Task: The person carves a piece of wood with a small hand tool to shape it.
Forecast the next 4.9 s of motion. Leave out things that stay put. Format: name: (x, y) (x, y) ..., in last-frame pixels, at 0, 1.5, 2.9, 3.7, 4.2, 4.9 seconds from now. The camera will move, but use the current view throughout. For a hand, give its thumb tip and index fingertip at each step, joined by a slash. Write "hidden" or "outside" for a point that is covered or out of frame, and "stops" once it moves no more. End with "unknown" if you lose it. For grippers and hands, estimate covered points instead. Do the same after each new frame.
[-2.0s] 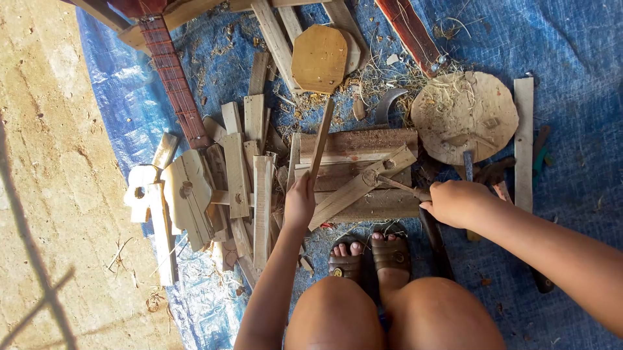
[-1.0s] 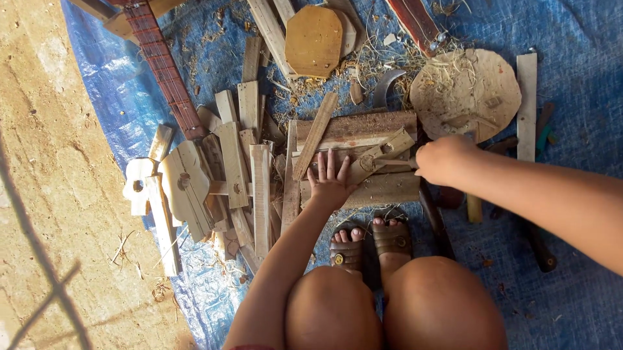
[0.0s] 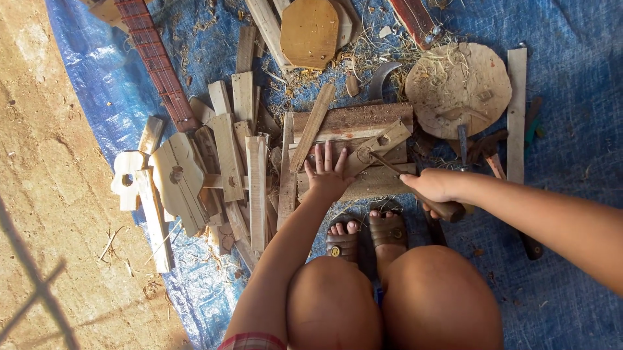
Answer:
carving tool with dark wooden handle: (413, 183) (413, 175) (417, 167) (415, 162) (416, 177) (411, 185)
right hand: (402, 176)/(419, 205) (417, 183)/(438, 179) (421, 176)/(440, 160) (429, 167)/(442, 156) (401, 181)/(429, 203) (397, 173)/(415, 206)

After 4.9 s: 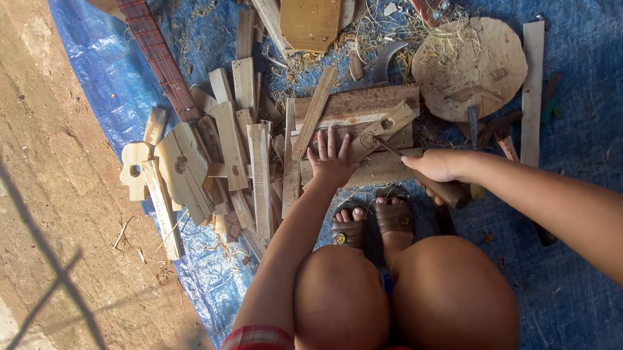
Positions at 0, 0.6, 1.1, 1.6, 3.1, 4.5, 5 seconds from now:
carving tool with dark wooden handle: (417, 169) (415, 165) (414, 149) (402, 175) (417, 141) (423, 151) (416, 156)
right hand: (402, 157)/(421, 191) (399, 159)/(424, 188) (428, 147)/(440, 145) (386, 171)/(406, 182) (432, 139)/(442, 148) (423, 158)/(446, 160) (407, 158)/(433, 171)

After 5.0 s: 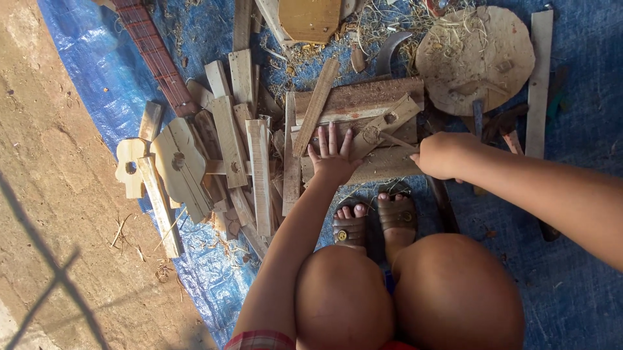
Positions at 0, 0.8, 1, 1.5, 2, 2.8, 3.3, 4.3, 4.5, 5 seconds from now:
carving tool with dark wooden handle: (422, 153) (421, 165) (426, 155) (423, 165) (422, 173) (432, 151) (422, 158) (421, 159) (421, 165) (428, 159)
right hand: (412, 156)/(438, 169) (410, 163)/(431, 178) (419, 156)/(443, 175) (410, 161)/(433, 178) (412, 173)/(427, 185) (419, 152)/(445, 171) (430, 156)/(446, 154) (422, 160)/(442, 161) (408, 164)/(430, 187) (425, 163)/(450, 182)

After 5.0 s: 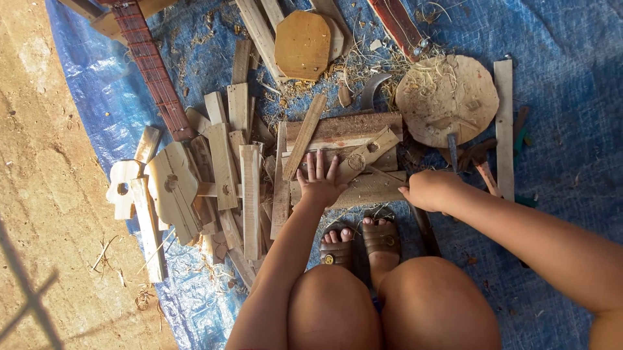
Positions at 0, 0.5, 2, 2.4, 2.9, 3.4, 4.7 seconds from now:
wooden plank with round holes: (350, 166) (350, 168) (349, 166) (350, 166) (351, 165) (352, 148) (348, 141)
carving tool with dark wooden handle: (407, 186) (402, 175) (404, 175) (403, 172) (406, 174) (413, 158) (409, 137)
left hand: (348, 185)/(335, 158) (348, 185)/(335, 158) (348, 184)/(336, 157) (349, 184)/(335, 157) (348, 185)/(338, 155) (344, 161)/(336, 137) (349, 163)/(335, 137)
right hand: (405, 189)/(428, 207) (403, 177)/(426, 192) (404, 180)/(425, 187) (405, 175)/(424, 178) (407, 178)/(427, 181) (412, 164)/(433, 170) (406, 146)/(424, 139)

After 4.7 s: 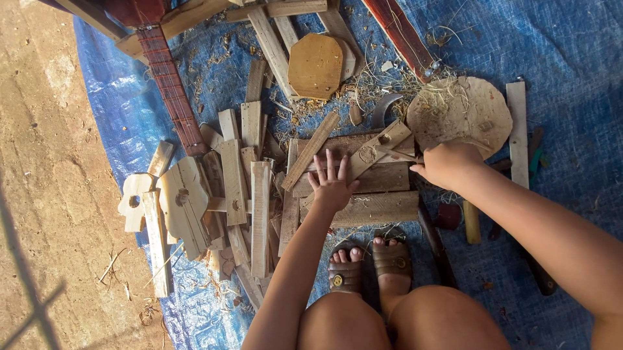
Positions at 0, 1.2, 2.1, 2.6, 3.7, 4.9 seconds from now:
carving tool with dark wooden handle: (422, 160) (411, 163) (412, 175) (420, 175) (416, 173) (417, 168)
right hand: (419, 169)/(437, 163) (412, 165)/(425, 167) (411, 178)/(424, 179) (417, 184)/(433, 178) (416, 184)/(430, 182) (414, 173)/(430, 173)

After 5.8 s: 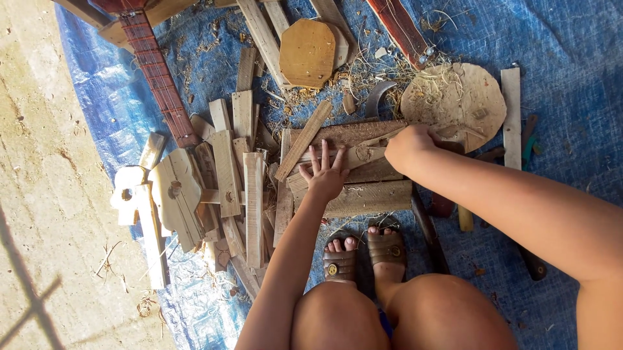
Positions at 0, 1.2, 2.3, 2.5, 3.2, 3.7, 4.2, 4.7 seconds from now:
wooden plank with round holes: (351, 157) (352, 156) (351, 153) (351, 152) (352, 151) (350, 147) (347, 148) (333, 106)
carving tool with dark wooden handle: (404, 145) (407, 148) (401, 170) (401, 158) (404, 166) (399, 177) (395, 194) (408, 183)
left hand: (349, 170)/(343, 148) (348, 169)/(342, 147) (349, 167)/(341, 144) (350, 166)/(342, 144) (352, 165)/(340, 143) (352, 165)/(336, 142) (345, 166)/(332, 144) (321, 142)/(321, 150)
right hand: (406, 149)/(418, 153) (405, 150)/(411, 146) (403, 180)/(414, 172) (414, 165)/(418, 157) (400, 169)/(415, 172) (391, 170)/(399, 187) (392, 191)/(394, 195) (406, 185)/(396, 191)

